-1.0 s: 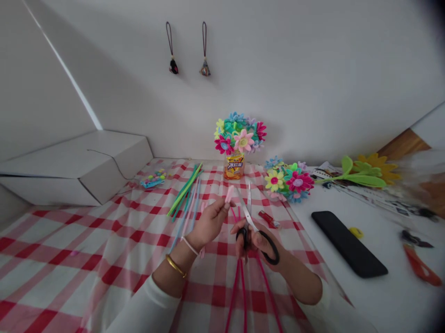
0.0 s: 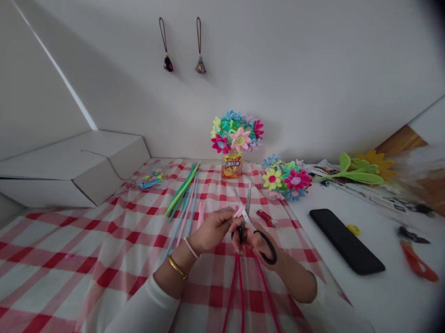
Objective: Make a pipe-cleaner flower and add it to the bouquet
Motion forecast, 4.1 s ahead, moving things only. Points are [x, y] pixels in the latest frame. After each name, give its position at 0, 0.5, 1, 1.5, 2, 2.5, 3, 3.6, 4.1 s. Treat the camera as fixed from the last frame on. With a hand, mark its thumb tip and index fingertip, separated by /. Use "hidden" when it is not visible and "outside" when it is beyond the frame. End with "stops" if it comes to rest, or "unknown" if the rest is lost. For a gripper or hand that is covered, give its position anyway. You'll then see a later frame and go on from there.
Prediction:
black-handled scissors: [248, 222] [243, 225] [243, 226] [242, 227] [241, 228] [243, 228] [242, 228] [253, 218] [258, 216]
folded light pink pipe cleaners: [236, 214] [233, 212] [232, 213] [232, 215] [229, 212] [234, 215] [232, 217] [211, 221] [205, 222]
left hand: [241, 220]/[239, 233] [238, 218]/[238, 226] [236, 218]/[239, 226] [232, 218]/[238, 225] [230, 217]/[237, 222] [234, 219]/[236, 228] [230, 219]/[235, 227] [223, 200]/[225, 196] [218, 197]/[214, 202]
right hand: [254, 236]/[233, 232] [250, 244]/[234, 251] [256, 242]/[230, 247] [251, 244]/[231, 249] [246, 247]/[227, 242] [249, 251]/[236, 249] [244, 246]/[234, 245] [247, 223]/[251, 219] [263, 222]/[266, 221]

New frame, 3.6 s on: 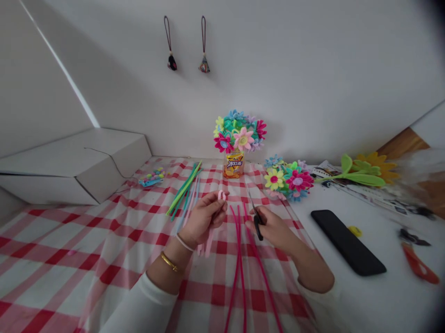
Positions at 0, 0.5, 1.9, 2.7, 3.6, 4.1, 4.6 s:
folded light pink pipe cleaners: [214, 220] [208, 220] [237, 220] [239, 230] [233, 237] [242, 224] [243, 224]
left hand: [226, 199]/[228, 195] [221, 196]/[217, 201] [249, 221]/[244, 229] [251, 227]/[244, 240] [250, 223]/[249, 233] [248, 221]/[245, 224] [247, 225]/[241, 227]
right hand: [249, 222]/[253, 219] [265, 222]/[268, 221] [250, 214]/[249, 218] [245, 222]/[244, 222] [249, 216]/[247, 217] [249, 217]/[247, 217] [248, 220]/[246, 221]

